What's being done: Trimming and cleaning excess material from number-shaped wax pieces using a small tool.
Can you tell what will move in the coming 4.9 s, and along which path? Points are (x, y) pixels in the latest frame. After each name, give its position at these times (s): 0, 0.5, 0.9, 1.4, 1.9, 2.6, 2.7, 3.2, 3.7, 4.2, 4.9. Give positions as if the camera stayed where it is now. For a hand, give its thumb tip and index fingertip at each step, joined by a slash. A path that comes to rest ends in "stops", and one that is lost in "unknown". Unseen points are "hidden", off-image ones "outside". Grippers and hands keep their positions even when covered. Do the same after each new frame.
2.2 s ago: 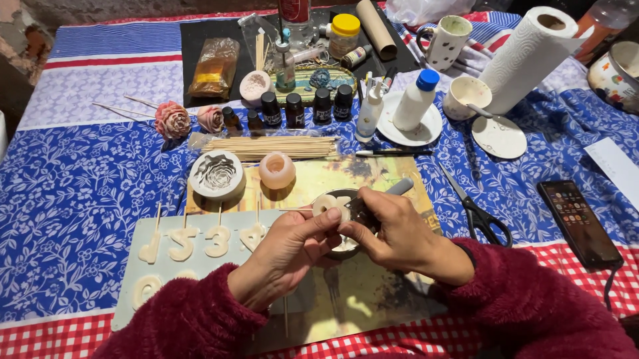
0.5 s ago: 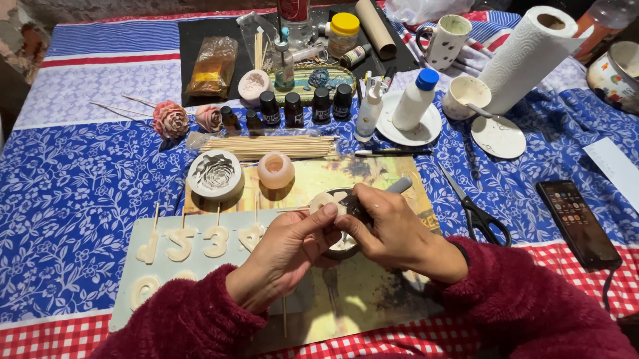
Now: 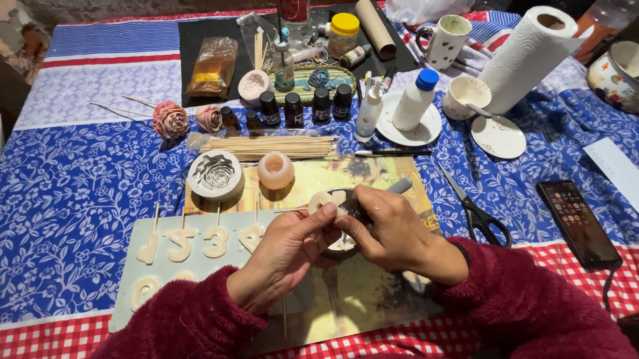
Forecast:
wax number 5 on a stick: (326, 204) (324, 202) (315, 200) (329, 206) (335, 214) (344, 212) (340, 215) (335, 225) stops
red utility knife: (357, 209) (359, 216) (406, 209) (389, 210) (397, 219) (403, 219) (399, 221) (373, 219) stops
left hand: (328, 206)/(339, 212) (328, 203)/(339, 208) (321, 204)/(319, 193) (333, 218)/(332, 203) (335, 222)/(334, 204) (325, 214)/(328, 190) (318, 204)/(335, 198) (327, 210)/(341, 201) (329, 211)/(342, 206) stops
right hand: (339, 220)/(356, 214) (341, 225)/(360, 216) (355, 205)/(377, 198) (357, 204)/(356, 192) (353, 208)/(347, 198) (361, 202)/(354, 192) (358, 207)/(352, 198) (365, 204)/(370, 221) (350, 224)/(338, 201) (352, 224)/(345, 207) (351, 223)/(351, 211)

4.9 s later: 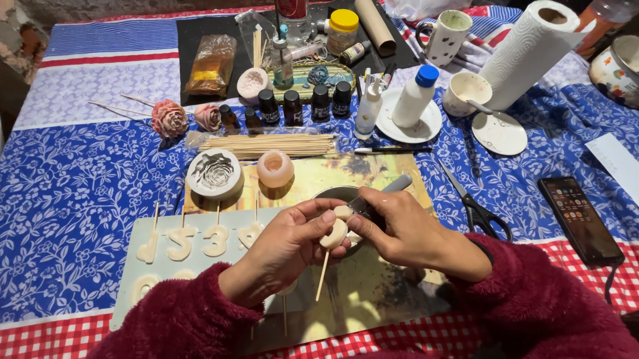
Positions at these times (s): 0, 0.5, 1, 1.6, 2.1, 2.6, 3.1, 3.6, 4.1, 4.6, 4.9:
wax number 5 on a stick: (336, 226) (335, 225) (334, 220) (341, 229) (338, 231) (339, 233) (337, 228) (336, 226) (339, 228) (330, 215) (337, 213)
red utility knife: (371, 213) (369, 215) (378, 206) (395, 237) (396, 243) (394, 243) (403, 254) (386, 240) (377, 224) (408, 254) (398, 261)
left hand: (330, 213)/(344, 208) (330, 211)/(343, 206) (329, 213)/(335, 202) (337, 223)/(344, 214) (333, 222)/(341, 214) (332, 223)/(341, 217) (330, 218)/(341, 210) (329, 213)/(337, 209) (331, 218)/(341, 215) (331, 221)/(329, 192) (328, 214)/(336, 188)
right hand: (350, 221)/(350, 209) (350, 219)/(345, 204) (356, 213)/(370, 203) (364, 201)/(373, 229) (358, 210)/(379, 237) (359, 205)/(370, 234) (360, 211)/(374, 242) (358, 211)/(373, 229) (359, 202)/(367, 217) (348, 242)/(348, 237) (343, 237)/(341, 236)

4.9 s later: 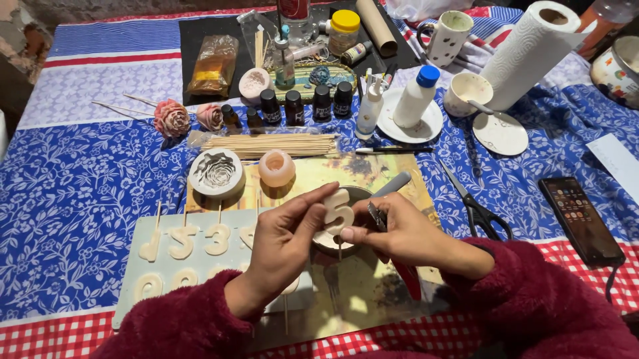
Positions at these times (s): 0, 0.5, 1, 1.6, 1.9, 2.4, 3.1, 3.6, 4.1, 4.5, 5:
wax number 5 on a stick: (337, 211) (336, 211) (335, 214) (340, 227) (337, 224) (337, 220) (340, 228) stops
red utility knife: (398, 259) (402, 261) (410, 273) (389, 251) (389, 263) (400, 263) (413, 248) (410, 243) (409, 245) (404, 244) (411, 235)
left hand: (328, 213)/(336, 187) (309, 194)/(320, 196) (322, 217)/(331, 203) (329, 216)/(341, 210) (325, 212)/(340, 206) (330, 213)/(343, 199) (333, 215)/(346, 207) (335, 218)/(346, 211) stops
right hand: (343, 236)/(341, 235) (349, 232)/(349, 237) (362, 227)/(354, 248) (364, 195)/(364, 222) (393, 241)/(403, 238) (417, 278)/(386, 264) (368, 209)/(380, 237) (364, 206)/(372, 233) (363, 207)/(374, 235) (361, 211)/(370, 236) (371, 229)/(376, 228)

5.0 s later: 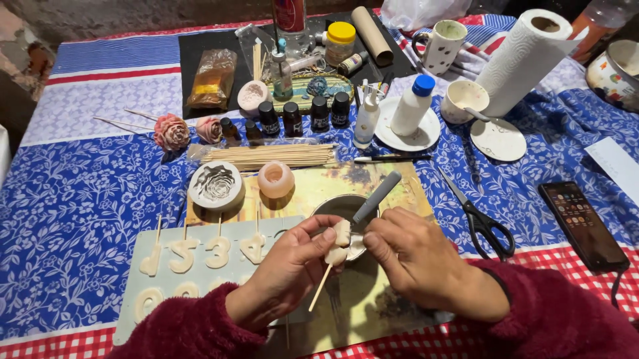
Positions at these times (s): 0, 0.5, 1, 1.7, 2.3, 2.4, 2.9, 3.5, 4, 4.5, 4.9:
red utility knife: (407, 245) (405, 238) (405, 232) (407, 231) (408, 229) (408, 228) (407, 237) (406, 234) (407, 230) (408, 232) (408, 238)
right hand: (367, 240)/(373, 239) (355, 251)/(373, 240) (356, 241)/(370, 229) (357, 239)/(370, 228) (360, 235)/(373, 226) (362, 233)/(372, 222) (357, 250)/(374, 239) (362, 241)/(375, 231) (363, 235)/(376, 228) (362, 238)/(374, 231) (362, 254)/(375, 243)

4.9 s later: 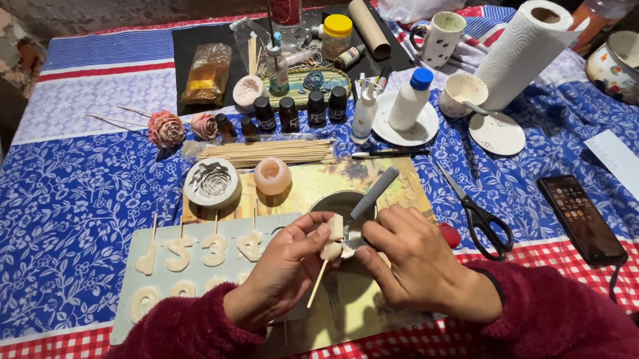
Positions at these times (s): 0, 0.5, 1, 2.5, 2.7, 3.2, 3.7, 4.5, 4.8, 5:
wax number 5 on a stick: (333, 237) (332, 235) (331, 228) (321, 227) (327, 231) (339, 229) (335, 224) (340, 222) (341, 224) (341, 235)
red utility knife: (405, 235) (405, 239) (375, 225) (383, 235) (383, 239) (388, 236) (387, 230) (397, 240) (400, 235) (404, 239)
left hand: (325, 224)/(337, 218) (324, 224)/(333, 215) (323, 227)/(321, 216) (321, 226)/(321, 209) (324, 230)/(323, 214) (347, 259)/(342, 220) (342, 248)/(334, 233) (337, 242)/(341, 233) (325, 228)/(345, 223) (330, 239)/(353, 236)
right hand: (359, 251)/(372, 241) (366, 240)/(376, 236) (366, 223)/(374, 229) (358, 243)/(361, 230) (357, 249)/(359, 237) (358, 249)/(355, 237) (372, 228)/(367, 233) (363, 234)/(357, 240) (363, 222)/(360, 203) (363, 229)/(347, 191)

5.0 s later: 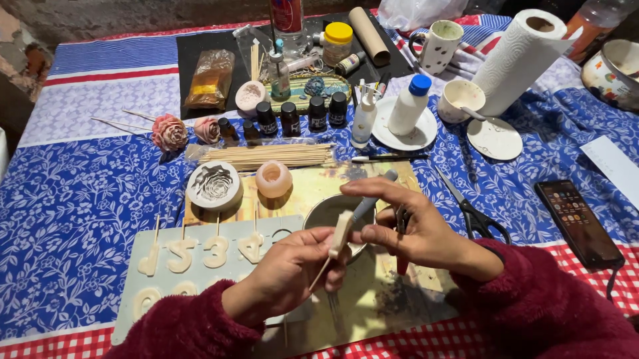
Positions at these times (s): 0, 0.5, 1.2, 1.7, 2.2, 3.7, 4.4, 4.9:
wax number 5 on a stick: (340, 234) (353, 237) (436, 172) (384, 190) (384, 189) (384, 189) hidden hidden
red utility knife: (402, 237) (406, 244) (486, 181) (415, 193) (444, 176) (416, 267) (407, 260) (429, 259)
metal mug with wax shavings and a gray-handled utensil: (337, 228) (337, 228) (337, 228) (337, 228) (337, 228) (337, 228) (366, 215) (367, 215)
left hand: (330, 238)/(352, 235) (342, 250)/(346, 218) (328, 227)/(335, 208) (329, 226)/(340, 198) (338, 233)/(337, 221) (304, 233)/(294, 216) (334, 234)/(329, 229) (270, 263)/(270, 220)
right hand: (363, 228)/(347, 190) (363, 227)/(356, 221) (438, 150)/(426, 151) (377, 176)/(379, 177) (399, 158)/(400, 157) (387, 281)/(386, 262) (387, 275)/(402, 238) (336, 311)/(342, 294)

